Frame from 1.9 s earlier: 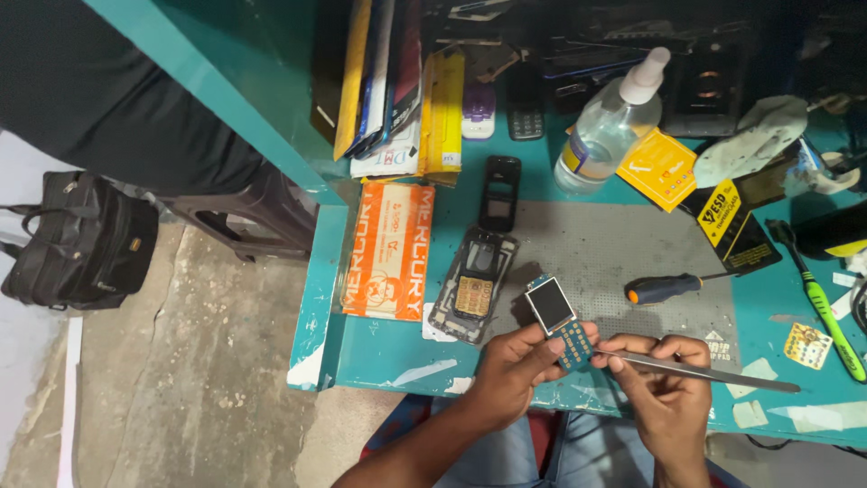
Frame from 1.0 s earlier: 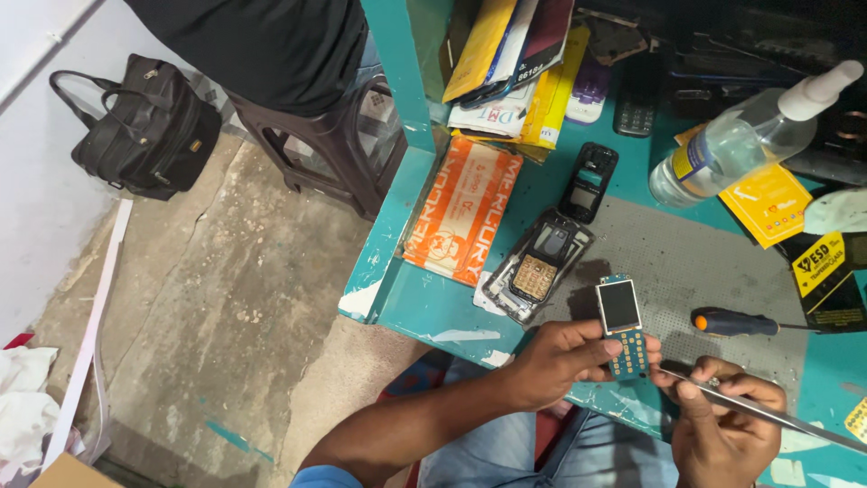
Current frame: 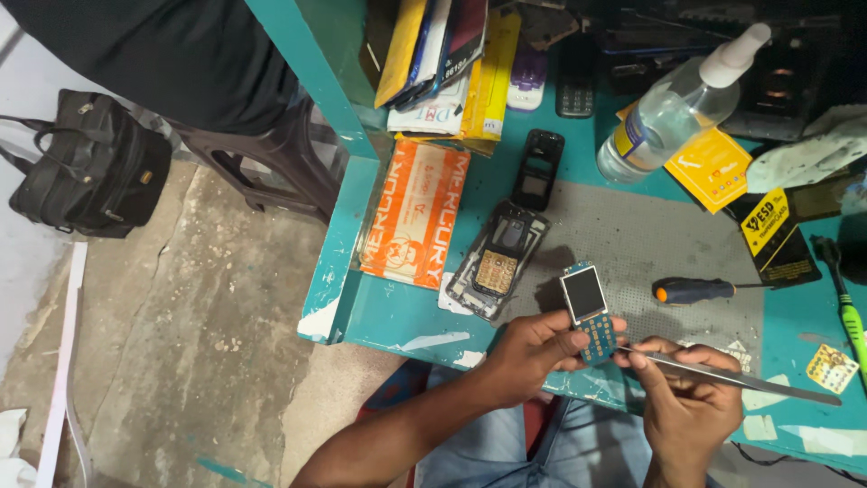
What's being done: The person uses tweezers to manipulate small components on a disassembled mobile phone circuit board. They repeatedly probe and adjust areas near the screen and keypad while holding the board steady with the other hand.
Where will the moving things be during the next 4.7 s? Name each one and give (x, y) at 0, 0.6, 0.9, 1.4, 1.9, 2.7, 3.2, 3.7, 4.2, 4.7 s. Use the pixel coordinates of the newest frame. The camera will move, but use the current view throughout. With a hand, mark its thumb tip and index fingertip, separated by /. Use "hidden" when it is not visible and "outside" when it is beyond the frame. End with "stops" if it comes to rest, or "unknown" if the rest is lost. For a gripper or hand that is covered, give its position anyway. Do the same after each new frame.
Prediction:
phone circuit board with screen: (589, 313) (599, 328) (601, 324) (592, 317) stops
long metal tweezers: (726, 375) (740, 419) (728, 413) (711, 398) (709, 397) (708, 401) (707, 404) stops
left hand: (585, 335)/(611, 323) (594, 347)/(620, 339) (595, 348)/(619, 342) (587, 341)/(608, 336) (587, 341)/(607, 335) (585, 344)/(605, 335) (585, 345)/(606, 337) (588, 345)/(608, 342) stops
right hand: (640, 359)/(682, 354) (637, 368)/(688, 386) (640, 365)/(691, 386) (633, 357)/(678, 371) (629, 354)/(675, 371) (626, 358)/(672, 377) stops

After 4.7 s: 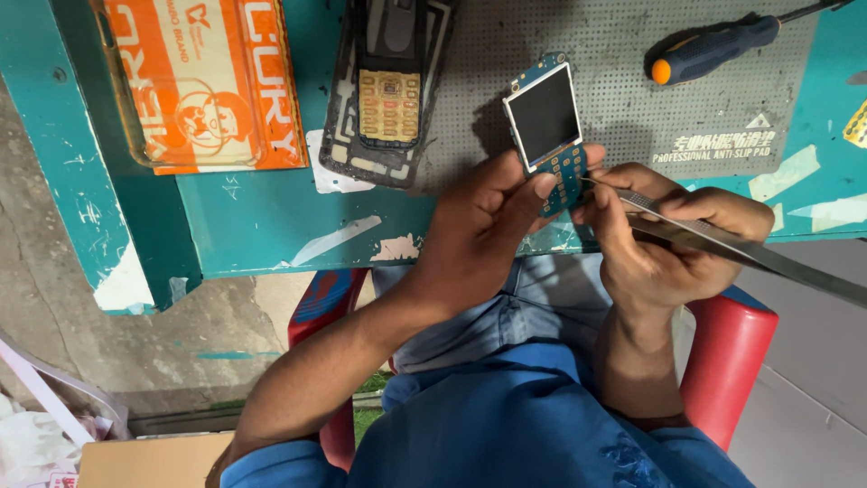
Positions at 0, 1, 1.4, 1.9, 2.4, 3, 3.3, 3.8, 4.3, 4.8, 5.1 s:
phone circuit board with screen: (550, 136) (559, 134) (560, 136) (559, 137) (560, 140) (562, 143) (556, 141) (558, 146) (571, 139) (561, 159) (558, 147)
long metal tweezers: (732, 243) (738, 243) (736, 249) (734, 247) (737, 248) (738, 248) (739, 244) (755, 250) (774, 251) (752, 237) (755, 225)
left hand: (545, 185)/(570, 172) (553, 187)/(581, 167) (554, 189)/(582, 168) (553, 190)/(582, 173) (556, 194)/(585, 168) (555, 193)/(584, 166) (553, 193)/(583, 164) (558, 189)/(596, 157) (565, 188)/(603, 161) (555, 193)/(592, 167) (547, 190)/(588, 158)
right hand: (609, 183)/(684, 202) (617, 181)/(695, 200) (615, 183)/(692, 203) (614, 184)/(688, 202) (611, 187)/(690, 206) (608, 186)/(686, 207) (608, 187)/(686, 202) (610, 186)/(688, 206) (619, 188)/(701, 207) (613, 202)/(693, 192) (611, 196)/(696, 182)

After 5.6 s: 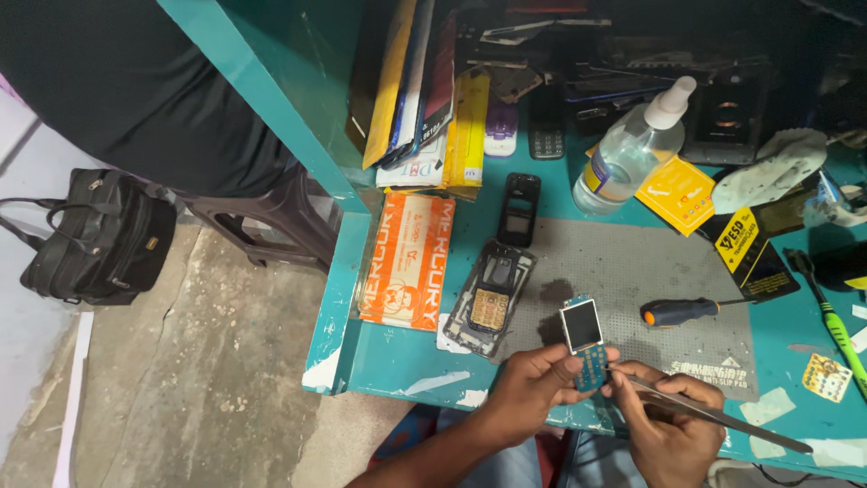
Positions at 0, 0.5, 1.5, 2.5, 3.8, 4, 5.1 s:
long metal tweezers: (709, 413) (716, 419) (697, 420) (686, 425) stops
left hand: (578, 361)/(605, 357) (581, 374)/(597, 357) (586, 378)/(602, 370) stops
right hand: (620, 383)/(667, 378) (626, 387)/(676, 384) (629, 381)/(684, 399) (621, 392)/(672, 391) (626, 395)/(673, 391) stops

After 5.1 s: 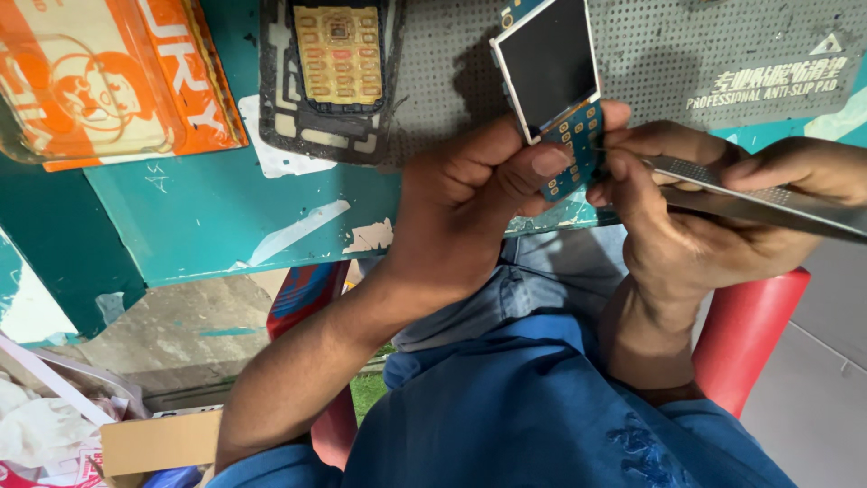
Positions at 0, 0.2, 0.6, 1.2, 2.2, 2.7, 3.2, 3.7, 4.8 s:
phone circuit board with screen: (554, 89) (553, 91) (550, 93) (553, 97) (555, 95) (554, 100) (556, 98) (552, 98) (535, 96)
long metal tweezers: (750, 197) (750, 196) (745, 191) (744, 194) (746, 180) (742, 185) (738, 183) (735, 187) (695, 219)
left hand: (552, 159)/(581, 136) (550, 161)/(580, 136) (551, 161)/(580, 136) (551, 156)/(579, 141) (550, 152)/(579, 132) (547, 155)/(576, 137) (550, 156)/(578, 131) (547, 156)/(576, 132) (533, 155)/(560, 129)
right hand: (624, 147)/(736, 134) (620, 142)/(734, 136) (615, 135)/(707, 135) (618, 138)/(717, 130) (621, 136)/(693, 136) (621, 140)/(696, 145) (616, 135)/(670, 143) (610, 136)/(659, 147) (616, 184)/(711, 191)

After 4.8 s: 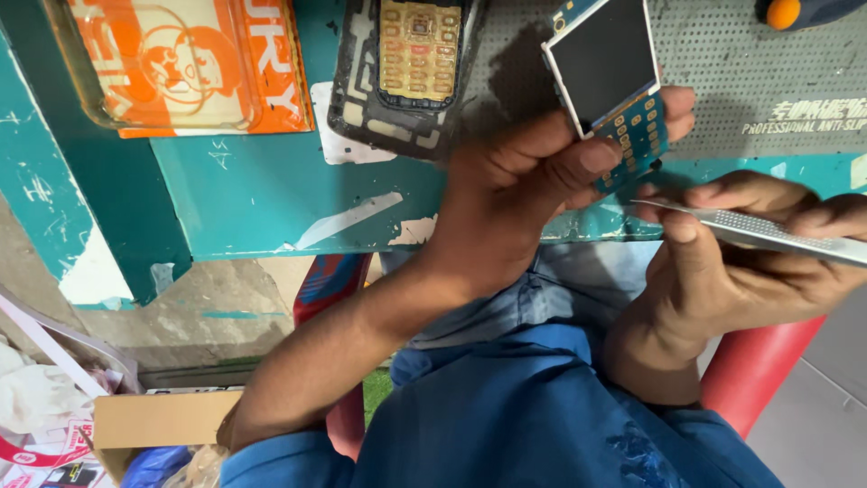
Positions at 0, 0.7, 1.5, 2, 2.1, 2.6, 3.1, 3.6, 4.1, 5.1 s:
phone circuit board with screen: (612, 88) (641, 75) (648, 70) (643, 70) (642, 69) (642, 70) (645, 75) (646, 71) (638, 76) (619, 94)
long metal tweezers: (767, 235) (768, 260) (773, 249) (769, 246) (767, 244) (766, 238) (763, 238) (765, 239) (764, 236) (754, 241)
left hand: (604, 153)/(634, 126) (626, 157)/(647, 119) (633, 147)/(650, 110) (628, 146)/(648, 108) (629, 145)/(650, 112) (627, 145)/(650, 109) (625, 150)/(652, 109) (628, 148)/(651, 106) (628, 144)/(655, 101) (616, 151)/(648, 126)
right hand: (681, 190)/(787, 206) (680, 177)/(775, 183) (681, 171)/(808, 186) (677, 169)/(796, 178) (674, 171)/(808, 182) (676, 167)/(782, 164) (671, 168)/(785, 169) (675, 165)/(780, 158) (666, 162)/(715, 155) (661, 174)/(795, 187)

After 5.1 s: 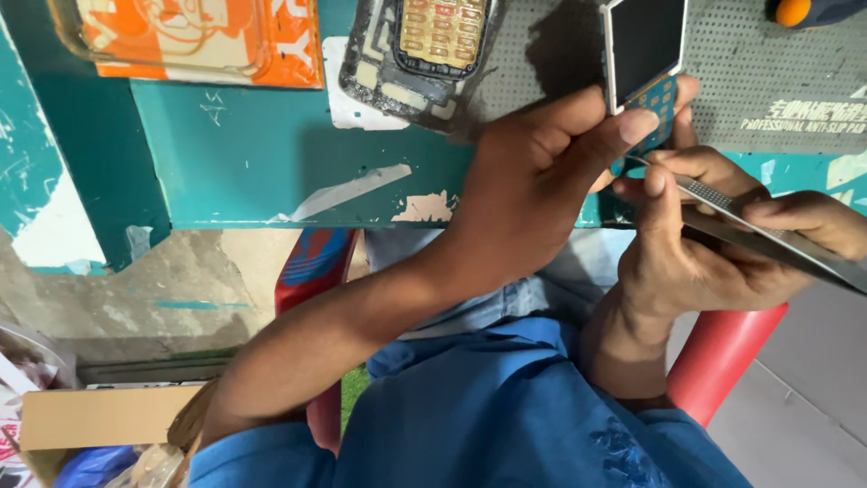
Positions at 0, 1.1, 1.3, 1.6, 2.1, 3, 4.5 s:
left hand: (640, 130)/(667, 108) (636, 127)/(660, 115) (635, 128)/(661, 108) (631, 125)/(662, 102) (640, 120)/(665, 106) (640, 124)/(666, 98) (635, 116)/(665, 90)
right hand: (666, 161)/(796, 177) (657, 159)/(769, 186) (659, 153)/(760, 197) (659, 152)/(758, 198) (661, 149)/(767, 185) (660, 156)/(760, 189) (647, 147)/(765, 170)

